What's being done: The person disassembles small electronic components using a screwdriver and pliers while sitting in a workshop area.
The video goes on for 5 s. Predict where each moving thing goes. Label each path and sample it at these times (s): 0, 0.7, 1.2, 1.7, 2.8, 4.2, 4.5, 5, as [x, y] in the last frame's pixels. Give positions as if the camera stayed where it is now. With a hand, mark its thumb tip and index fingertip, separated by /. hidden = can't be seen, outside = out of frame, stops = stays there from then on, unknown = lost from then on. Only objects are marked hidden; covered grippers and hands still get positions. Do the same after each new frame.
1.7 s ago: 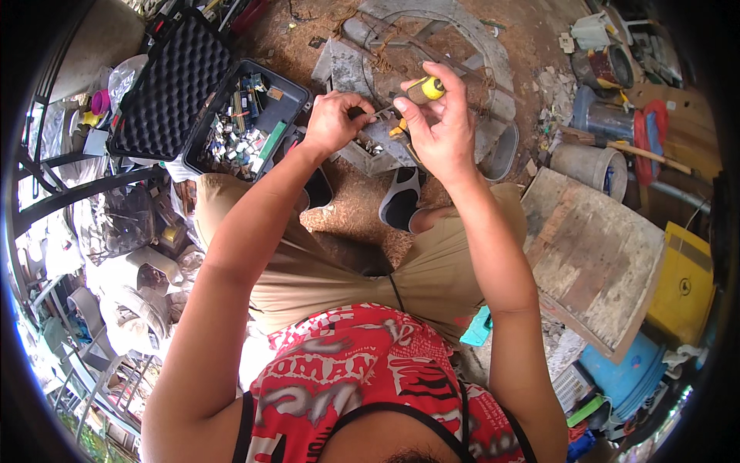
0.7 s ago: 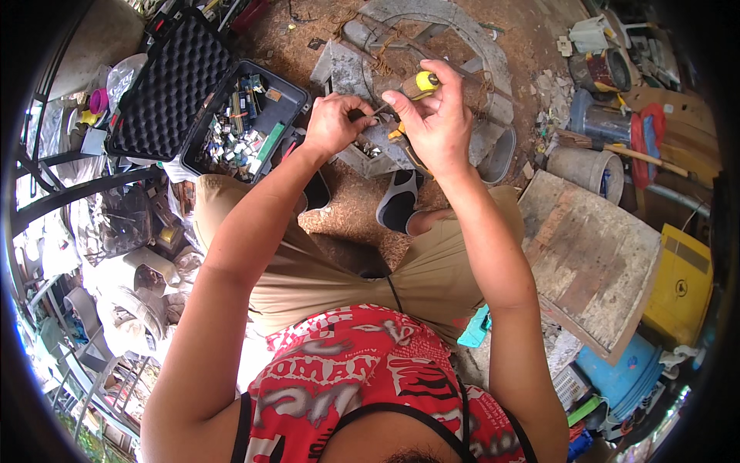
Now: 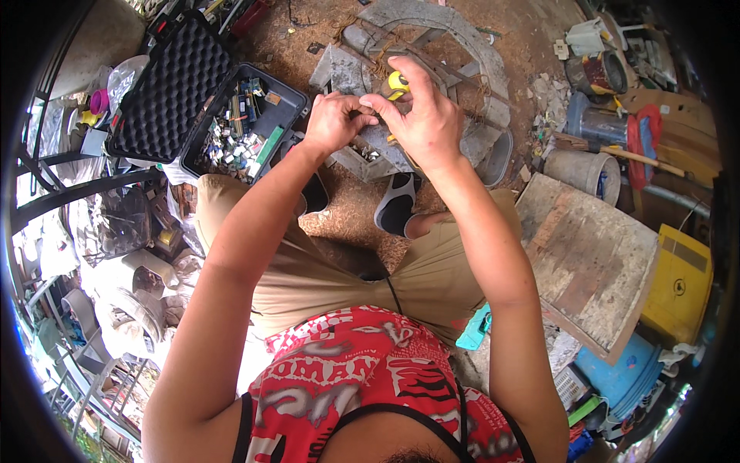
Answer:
yellow and black screwdriver: [394, 88] [393, 116] [393, 88] [391, 85] [390, 91] [390, 83] [392, 88] [410, 77]
orange and black cutting pliers: [394, 139] [394, 139] [394, 139] [394, 139] [508, 87] [501, 74] [465, 100] [397, 140]
left hand: [374, 122]/[366, 113] [376, 122]/[368, 117] [377, 125]/[369, 114] [378, 123]/[369, 115] [377, 122]/[366, 118] [380, 119]/[366, 116] [381, 121]/[367, 118] [382, 103]/[368, 98]
right hand: [366, 103]/[397, 60] [380, 124]/[408, 69] [377, 93]/[384, 52] [376, 90]/[384, 46] [495, 118]/[521, 77] [476, 108]/[517, 49] [453, 128]/[489, 77] [395, 162]/[406, 129]

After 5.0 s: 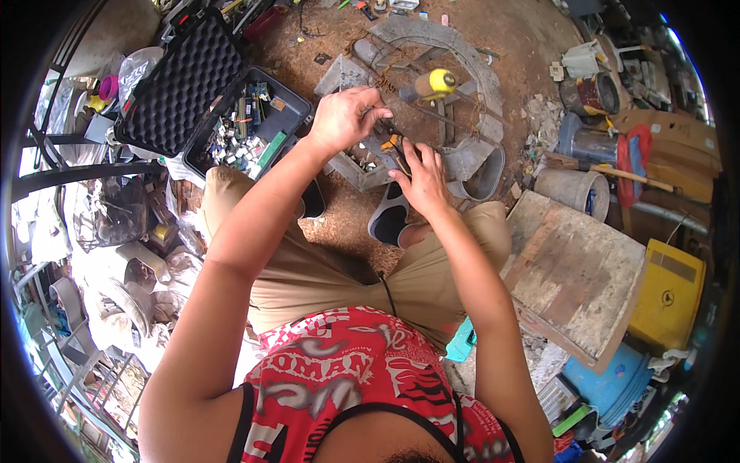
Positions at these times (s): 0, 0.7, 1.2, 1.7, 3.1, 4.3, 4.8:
yellow and black screwdriver: [414, 91] [452, 166] [452, 173] [434, 174] [438, 149] [451, 163] [438, 152]
left hand: [387, 114]/[375, 108] [394, 118]/[396, 93] [393, 109]/[392, 103] [386, 103]/[386, 96] [378, 88]/[397, 82] [387, 94]/[394, 76] [417, 151]/[435, 151]
right hand: [394, 171]/[406, 140] [467, 191]/[459, 157] [457, 190]/[457, 161] [433, 192]/[443, 160] [453, 177]/[445, 147] [457, 177]/[458, 152] [422, 164]/[430, 142]

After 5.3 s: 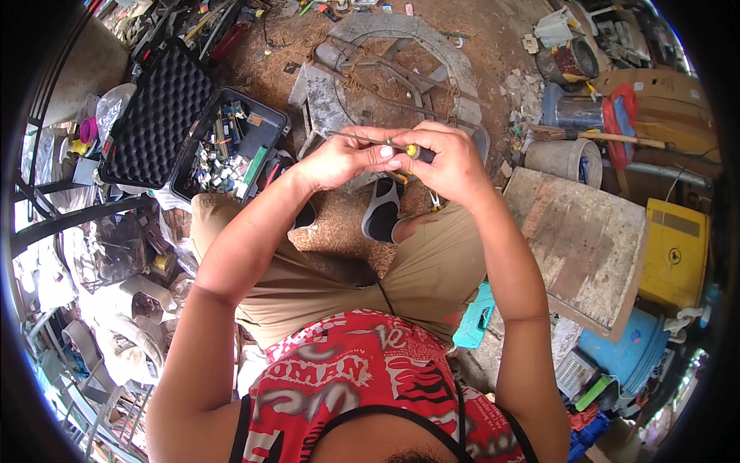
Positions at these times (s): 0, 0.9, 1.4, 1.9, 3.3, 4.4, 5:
yellow and black screwdriver: [408, 149] [412, 148] [403, 151] [397, 127] [483, 134] hidden hidden
orange and black cutting pliers: [395, 176] [395, 176] [395, 176] [395, 176] [395, 176] [426, 124] [404, 121]
small green circuit board: hidden [391, 139] [386, 133] [376, 121] [337, 83] [350, 81] [360, 91]
left hand: [390, 148]/[407, 135] [390, 145]/[410, 130] [388, 140]/[402, 121] [376, 126]/[391, 112] [324, 86]/[336, 72] [336, 80]/[352, 65] [355, 92]/[364, 76]
right hand: [397, 160]/[401, 140] [403, 157]/[404, 138] [396, 147]/[399, 132] [382, 129]/[390, 118] [484, 137]/[486, 128] [425, 152]/[426, 153] [434, 152]/[429, 126]

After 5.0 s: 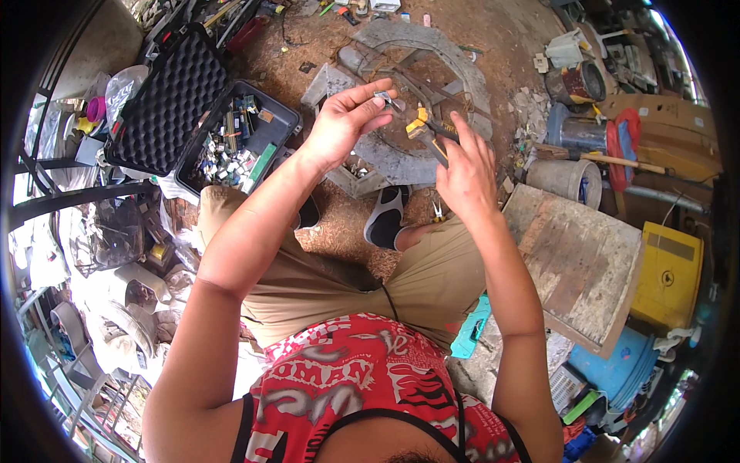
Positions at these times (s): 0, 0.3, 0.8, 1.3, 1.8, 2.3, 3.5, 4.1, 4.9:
orange and black cutting pliers: [430, 133] [425, 137] [440, 155] [445, 142] [432, 136] [428, 144] [519, 193] [527, 164] [481, 119]
small green circuit board: [383, 98] [381, 103] [385, 148] [387, 111] [391, 114] [392, 112] [371, 108] [370, 98] [379, 104]
left hand: [379, 99]/[387, 84] [384, 109]/[384, 89] [376, 152]/[397, 136] [382, 112]/[389, 98] [386, 113]/[388, 101] [391, 115]/[392, 111] [370, 105]/[373, 103] [370, 97]/[372, 93] [375, 108]/[383, 93]
right hand: [449, 164]/[445, 139] [445, 164]/[444, 146] [470, 173]/[464, 176] [469, 169]/[459, 147] [457, 165]/[451, 142] [448, 171]/[446, 161] [516, 210]/[516, 214] [517, 177]/[518, 178] [475, 127]/[488, 121]

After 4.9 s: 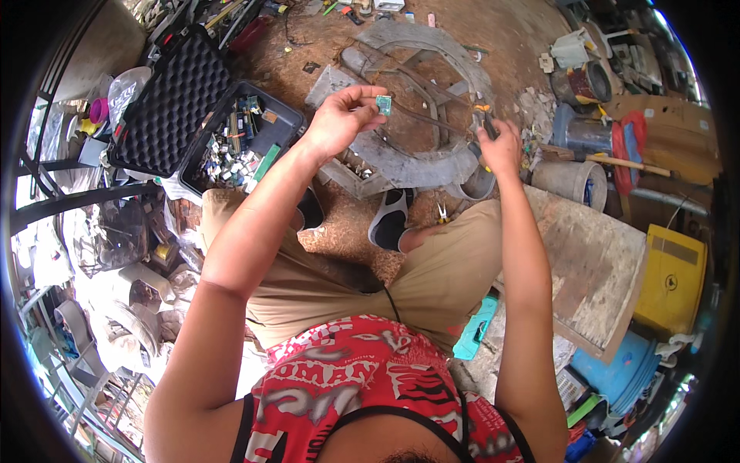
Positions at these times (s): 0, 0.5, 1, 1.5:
small green circuit board: [383, 105] [431, 220] [479, 173] hidden
small silver metal connector: hidden [433, 210] [367, 180] [385, 150]
left hand: [378, 110]/[387, 95] [423, 213]/[427, 199] [360, 188]/[364, 170] [386, 151]/[381, 137]
right hand: [480, 128]/[493, 122] [439, 211]/[437, 199] [480, 177]/[481, 172] [453, 162]/[455, 157]

